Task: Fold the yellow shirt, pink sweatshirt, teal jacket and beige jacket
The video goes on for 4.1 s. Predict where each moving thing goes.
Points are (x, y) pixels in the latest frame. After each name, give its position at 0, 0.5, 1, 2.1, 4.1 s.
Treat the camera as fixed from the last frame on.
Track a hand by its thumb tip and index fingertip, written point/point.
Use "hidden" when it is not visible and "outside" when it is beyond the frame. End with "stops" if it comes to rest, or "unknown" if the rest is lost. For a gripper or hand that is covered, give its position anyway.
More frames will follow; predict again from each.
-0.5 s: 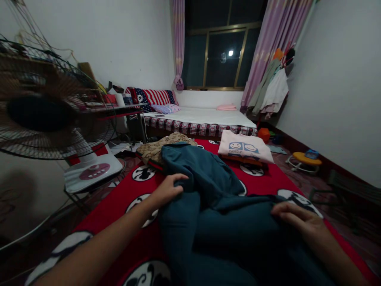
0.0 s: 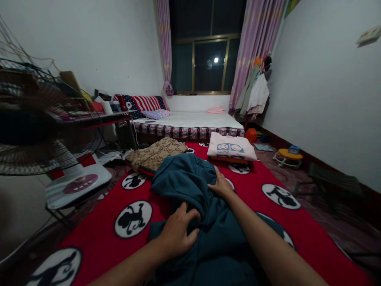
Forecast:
teal jacket: (208, 218) (214, 218) (214, 222) (209, 213) (202, 235)
left hand: (195, 230)/(200, 218) (187, 197)/(190, 194) (166, 197)/(174, 191) unknown
right hand: (206, 183)/(213, 168) (244, 176)/(243, 170) (249, 198)/(249, 191) (283, 192)/(266, 198) (247, 193)/(251, 184)

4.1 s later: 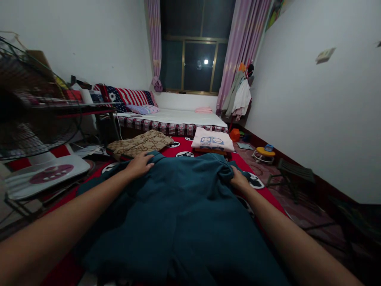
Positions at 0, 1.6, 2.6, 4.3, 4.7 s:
teal jacket: (182, 214) (181, 206) (186, 209) (185, 209) (182, 211)
left hand: (154, 163)/(154, 157) (155, 137)/(152, 127) (176, 200)/(180, 191) (172, 154)/(172, 146) (166, 166)/(162, 160)
right hand: (223, 177)/(227, 170) (227, 153)/(228, 139) (224, 183)/(226, 180) (208, 170)/(218, 159) (216, 168)/(216, 159)

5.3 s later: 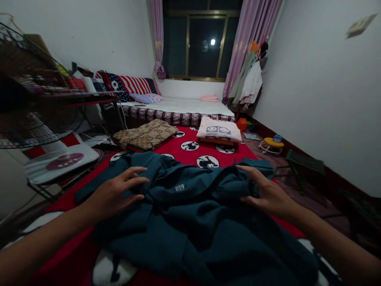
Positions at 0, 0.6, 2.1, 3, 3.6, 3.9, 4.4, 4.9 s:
teal jacket: (196, 211) (194, 213) (188, 194) (196, 196) (204, 190) (200, 186) (201, 185) (188, 198)
left hand: (143, 198)/(151, 184) (142, 207)/(145, 206) (117, 245)/(145, 218) (181, 207)/(189, 200) (200, 187)/(203, 183) (198, 184)/(196, 174) (196, 179)/(191, 180) (168, 171)/(164, 162)
right hand: (246, 197)/(236, 170) (252, 212)/(232, 194) (235, 206)/(231, 186) (238, 173)/(238, 173) (235, 146)/(238, 146) (229, 147)/(231, 143) (215, 149)/(220, 140) (204, 174)/(199, 167)

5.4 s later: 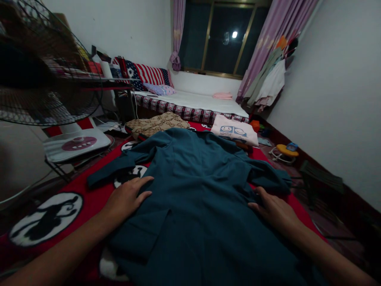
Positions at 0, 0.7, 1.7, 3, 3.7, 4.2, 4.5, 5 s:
teal jacket: (199, 199) (200, 196) (190, 188) (189, 191) (187, 199) (193, 193) (197, 185) (197, 185)
left hand: (150, 189)/(152, 176) (190, 164)/(191, 158) (189, 156)/(185, 149) (190, 47)/(188, 33) (129, 194)/(126, 180) (149, 183)/(149, 169) (177, 147)/(169, 139) (178, 147)/(174, 139)
right hand: (251, 200)/(253, 192) (218, 165)/(215, 158) (202, 162)/(204, 155) (186, 175)/(181, 176) (195, 164)/(193, 154) (206, 152)/(212, 147) (221, 154)/(237, 146) (217, 156)/(228, 156)

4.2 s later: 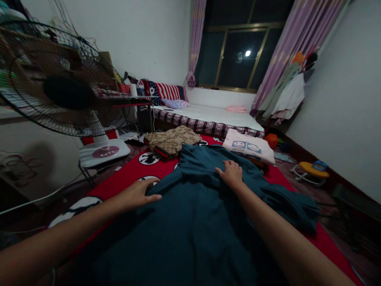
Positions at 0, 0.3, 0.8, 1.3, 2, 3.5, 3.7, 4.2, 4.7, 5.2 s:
teal jacket: (202, 211) (207, 202) (207, 202) (208, 198) (209, 196) (207, 189) (206, 191) (211, 187) (213, 180) (212, 179)
beige patterned jacket: (171, 140) (171, 140) (171, 140) (176, 137) (181, 132) (174, 137) stops
left hand: (161, 197)/(161, 182) (189, 161)/(181, 153) (190, 161)/(186, 152) (173, 155)/(172, 140) (180, 147)/(179, 136) (177, 192)/(182, 185) (167, 229)/(177, 215) (176, 223)/(188, 224) (196, 173)/(197, 164) (195, 177)/(196, 171)
right hand: (217, 168)/(224, 163) (233, 171)/(251, 164) (229, 172)/(241, 174) (229, 174)/(241, 170) (229, 173)/(246, 165) (243, 218)/(238, 206) (266, 285)/(248, 245) (277, 264)/(264, 271) (248, 186)/(243, 184) outside/(211, 252)

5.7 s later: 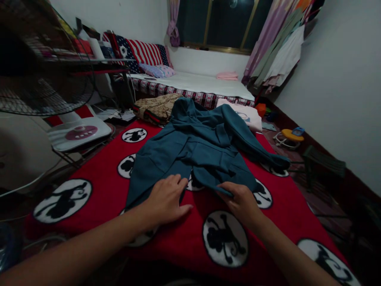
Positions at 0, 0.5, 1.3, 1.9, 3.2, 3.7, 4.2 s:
teal jacket: (199, 149) (198, 147) (198, 152) (198, 156) (193, 166) stops
left hand: (191, 203)/(187, 187) (170, 196)/(177, 193) (188, 200)/(196, 198) (194, 204)/(201, 184) (117, 191)/(124, 175) (114, 194)/(122, 200) (115, 197)/(122, 203)
right hand: (218, 192)/(214, 192) (228, 183)/(226, 192) (186, 222)/(187, 220) (247, 188)/(233, 185) (268, 213)/(256, 195) (286, 225)/(264, 206) (280, 231)/(270, 227)

